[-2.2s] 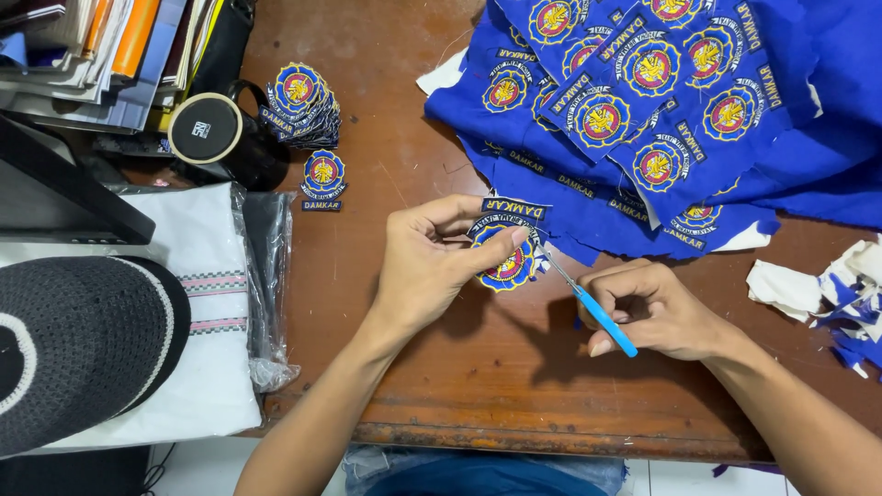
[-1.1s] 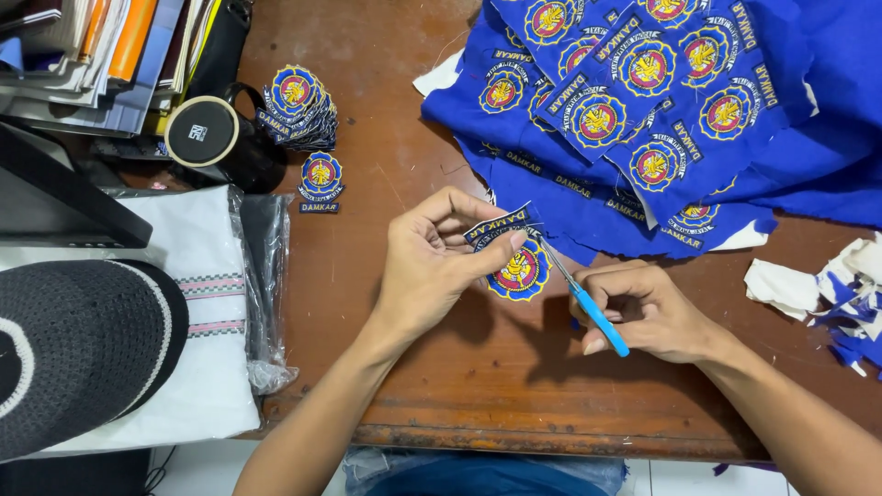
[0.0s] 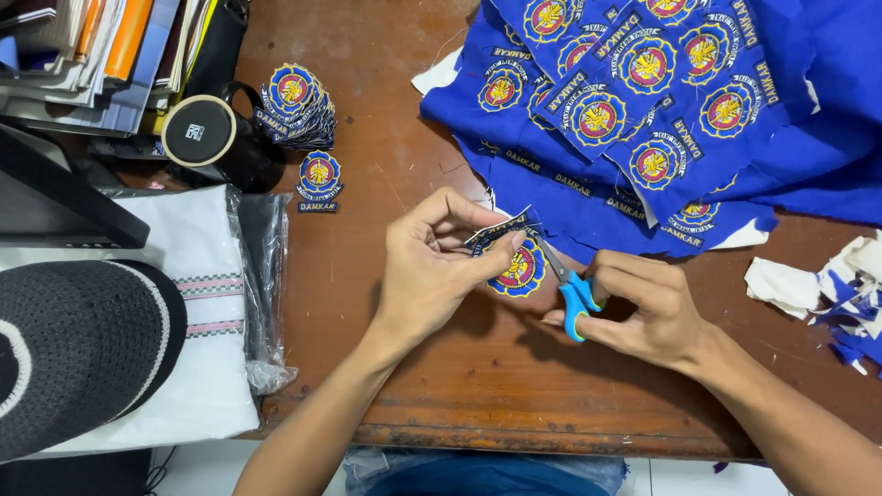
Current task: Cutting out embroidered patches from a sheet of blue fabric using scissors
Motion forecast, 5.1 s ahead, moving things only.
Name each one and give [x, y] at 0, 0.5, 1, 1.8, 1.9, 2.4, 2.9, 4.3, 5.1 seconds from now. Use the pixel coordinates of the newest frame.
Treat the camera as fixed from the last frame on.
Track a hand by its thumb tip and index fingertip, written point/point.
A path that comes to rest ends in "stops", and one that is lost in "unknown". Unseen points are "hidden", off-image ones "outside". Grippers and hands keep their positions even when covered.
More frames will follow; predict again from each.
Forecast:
trimmed embroidered DAMKAR patch: [511, 254] [510, 250] [504, 248] [523, 265] [526, 267] [527, 268] [522, 267] [517, 256] [520, 262]
left hand: [518, 239]/[500, 219] [513, 235]/[495, 217] [514, 233]/[501, 202] [539, 246]/[529, 224] [543, 245]/[530, 225] [543, 251]/[530, 230] [541, 247]/[529, 223] [537, 246]/[522, 222] [541, 253]/[526, 228]
right hand: [562, 307]/[602, 313] [568, 305]/[604, 310] [551, 309]/[569, 307] [578, 356]/[575, 327] [580, 354]/[576, 326] [570, 349]/[582, 331] [568, 344]/[583, 330] [571, 340]/[593, 329] [574, 347]/[590, 330]

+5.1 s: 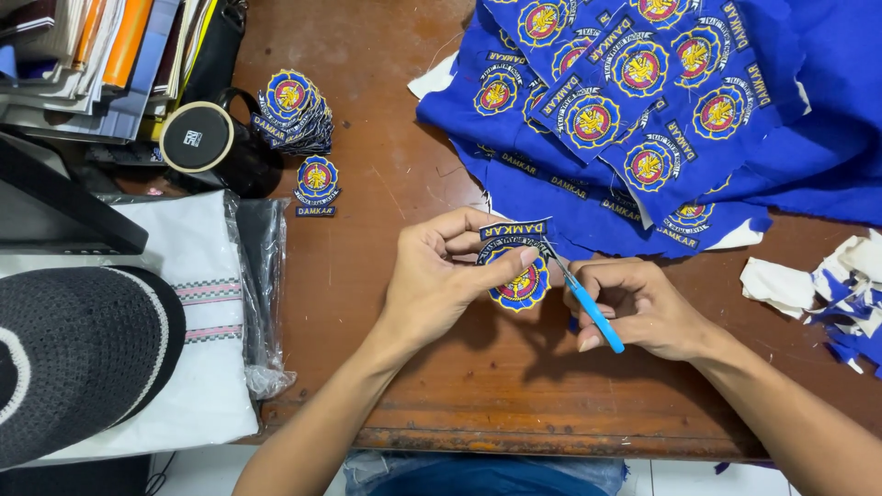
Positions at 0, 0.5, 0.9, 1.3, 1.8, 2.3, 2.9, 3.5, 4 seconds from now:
trimmed embroidered DAMKAR patch: [517, 265] [520, 272] [519, 272] [517, 272] [522, 278] [521, 278] stops
left hand: [537, 255]/[522, 231] [534, 264]/[524, 237] [535, 263]/[525, 235] [532, 262]/[522, 234] [538, 272]/[530, 240] [537, 272]/[528, 240] [530, 277]/[521, 236] stops

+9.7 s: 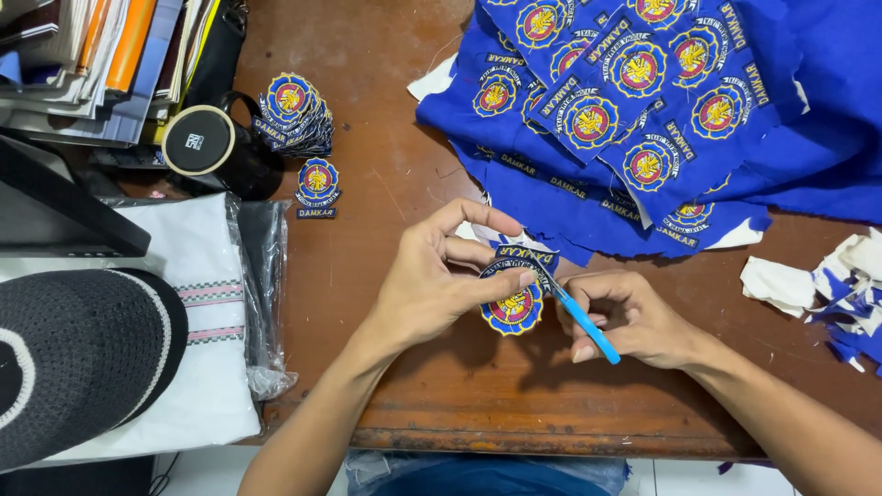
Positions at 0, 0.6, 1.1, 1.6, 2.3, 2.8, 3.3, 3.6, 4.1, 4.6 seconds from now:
trimmed embroidered DAMKAR patch: [515, 288] [514, 287] [512, 288] [514, 286] [471, 244] [469, 220] [481, 226] [495, 238] stops
blue-handled scissors: [572, 306] [571, 304] [570, 303] [576, 307] [602, 284] [570, 281] [564, 289] [566, 294] stops
left hand: [529, 282]/[521, 230] [526, 282]/[518, 231] [522, 281]/[512, 231] [528, 279]/[517, 224] [492, 239]/[489, 217] [494, 233]/[484, 235] [506, 245]/[502, 238] [524, 257]/[516, 224] [529, 263]/[520, 216] [528, 262]/[516, 212]
right hand: [564, 358]/[583, 343] [564, 355]/[586, 341] [564, 353]/[589, 342] [575, 365]/[579, 345] [602, 320]/[629, 301] [568, 332]/[574, 325] [568, 342]/[576, 323] stops

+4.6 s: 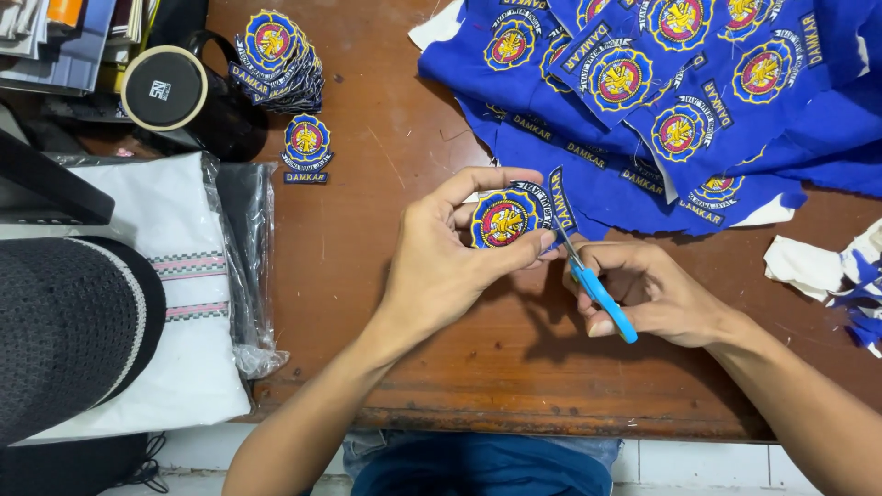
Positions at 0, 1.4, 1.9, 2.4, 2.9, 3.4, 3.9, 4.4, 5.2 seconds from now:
trimmed embroidered DAMKAR patch: [518, 214] [519, 213] [519, 217] [520, 223] [515, 223] [518, 228] [521, 229] [524, 232] [518, 225]
left hand: [550, 240]/[538, 181] [553, 240]/[535, 175] [552, 247]/[537, 182] [554, 252]/[543, 188] stops
right hand: [585, 330]/[600, 309] [589, 329]/[606, 310] [586, 330]/[599, 310] [591, 336]/[608, 311] [590, 335]/[612, 316] [597, 341]/[614, 313] [605, 346]/[600, 315] stops

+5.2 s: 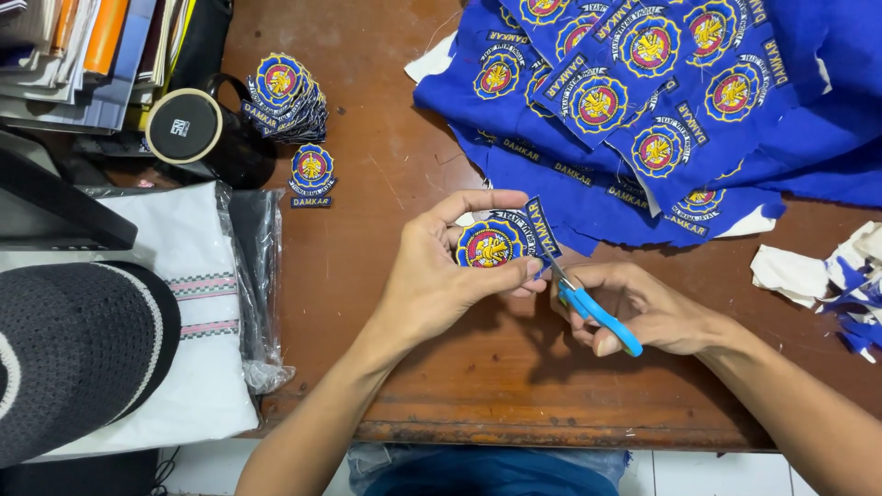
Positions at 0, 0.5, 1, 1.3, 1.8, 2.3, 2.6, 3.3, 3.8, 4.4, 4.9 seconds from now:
trimmed embroidered DAMKAR patch: [504, 241] [512, 249] [510, 248] [511, 247] [489, 228] [486, 227] [485, 227] [484, 229] [487, 226] stops
left hand: [537, 270]/[527, 204] [542, 276]/[537, 214] [541, 277]/[538, 209] [542, 278]/[534, 207] [525, 252]/[508, 238] [522, 252]/[511, 235] [521, 251]/[508, 234] [522, 255]/[506, 238] [522, 248]/[508, 231] [523, 247]/[509, 230] [527, 251]/[515, 229]
right hand: [593, 354]/[588, 326] [596, 355]/[584, 330] [594, 355]/[580, 327] [593, 364]/[557, 325] [587, 342]/[601, 335] [595, 346]/[605, 336] [588, 345]/[606, 335] [584, 344]/[603, 333] [575, 339]/[588, 331] [571, 333]/[599, 326] [573, 341]/[596, 331]

